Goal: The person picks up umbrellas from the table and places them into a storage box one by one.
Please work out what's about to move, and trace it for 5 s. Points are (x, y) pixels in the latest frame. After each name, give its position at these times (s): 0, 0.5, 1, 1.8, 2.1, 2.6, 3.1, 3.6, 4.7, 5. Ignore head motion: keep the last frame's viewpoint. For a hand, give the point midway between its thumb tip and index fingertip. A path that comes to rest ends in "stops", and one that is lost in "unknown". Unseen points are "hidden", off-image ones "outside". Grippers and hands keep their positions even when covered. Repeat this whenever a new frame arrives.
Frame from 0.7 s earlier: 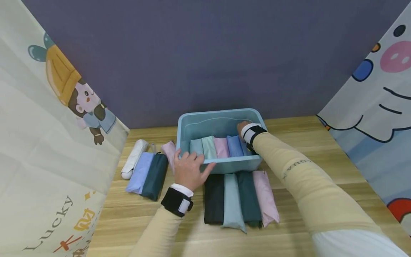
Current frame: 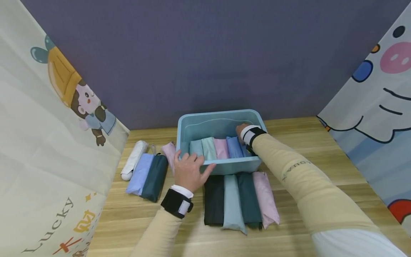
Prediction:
right hand: (244, 138) (242, 136) (239, 122) (277, 109) (287, 123) (278, 155) (268, 173) (263, 179) (264, 180) (268, 178)

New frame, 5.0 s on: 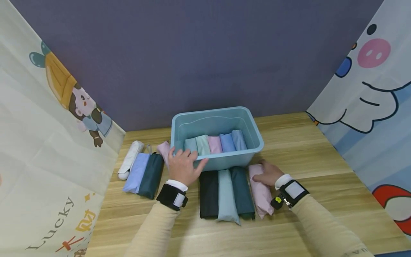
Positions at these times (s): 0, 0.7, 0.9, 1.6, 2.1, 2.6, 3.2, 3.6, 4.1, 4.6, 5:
pink folded umbrella: (260, 190) (275, 176) (281, 169) (271, 137) (241, 123) (212, 123) (195, 134) (190, 140) (188, 144) stops
left hand: (202, 161) (202, 160) (202, 160) (202, 160) (197, 158) (193, 161) stops
right hand: (259, 171) (276, 156) (282, 148) (273, 115) (242, 103) (212, 107) (194, 120) (189, 127) (187, 134) (188, 139) (189, 139)

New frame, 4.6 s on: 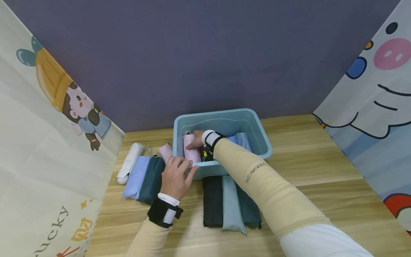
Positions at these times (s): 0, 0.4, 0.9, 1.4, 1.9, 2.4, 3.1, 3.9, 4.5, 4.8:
left hand: (196, 166) (196, 166) (197, 166) (196, 166) (198, 164) (197, 164) (198, 164) (198, 165) (154, 158) (125, 155)
right hand: (190, 142) (192, 142) (194, 137) (197, 131) (248, 119) (249, 152) (256, 159) stops

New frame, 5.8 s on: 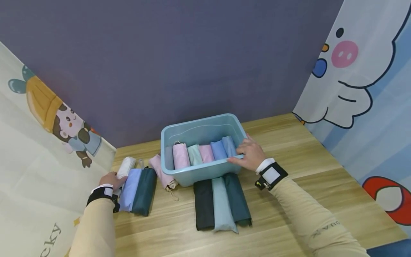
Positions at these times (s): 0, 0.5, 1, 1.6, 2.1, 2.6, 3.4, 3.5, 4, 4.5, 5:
white folded umbrella: (124, 172) (125, 171) (120, 171) (123, 151) (141, 140) (176, 131) (216, 136) (217, 137) (218, 141) (222, 144) (224, 145)
left hand: (120, 178) (120, 180) (114, 175) (119, 153) (138, 135) (176, 117) (224, 130) (226, 131) (227, 137) (231, 144) (230, 148)

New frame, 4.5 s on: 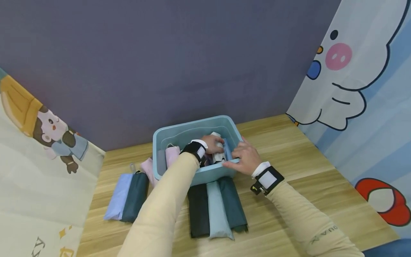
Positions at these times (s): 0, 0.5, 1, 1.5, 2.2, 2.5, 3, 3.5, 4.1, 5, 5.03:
pink umbrella in drawstring sleeve: (148, 169) (148, 169) (148, 169) (148, 169) (148, 169) (148, 169) (148, 169) (148, 169) (148, 169) (153, 184) (153, 185)
left hand: (226, 146) (225, 151) (226, 153) (227, 152) (217, 132) (198, 124) (158, 118) (145, 146) (157, 169) stops

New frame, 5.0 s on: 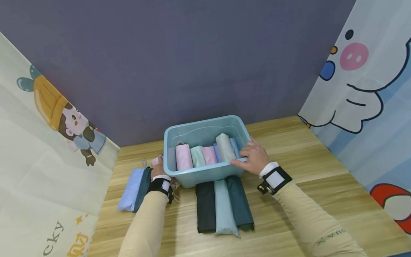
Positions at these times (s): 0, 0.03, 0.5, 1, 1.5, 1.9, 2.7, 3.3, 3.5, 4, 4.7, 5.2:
pink umbrella in drawstring sleeve: (164, 173) (164, 173) (161, 171) (160, 158) (153, 147) (168, 131) (208, 131) (218, 139) (219, 142) (218, 146) (221, 144) (223, 145)
left hand: (165, 165) (165, 165) (165, 165) (156, 153) (143, 137) (159, 119) (198, 117) (213, 130) (213, 136) (215, 147) (219, 149) (217, 152)

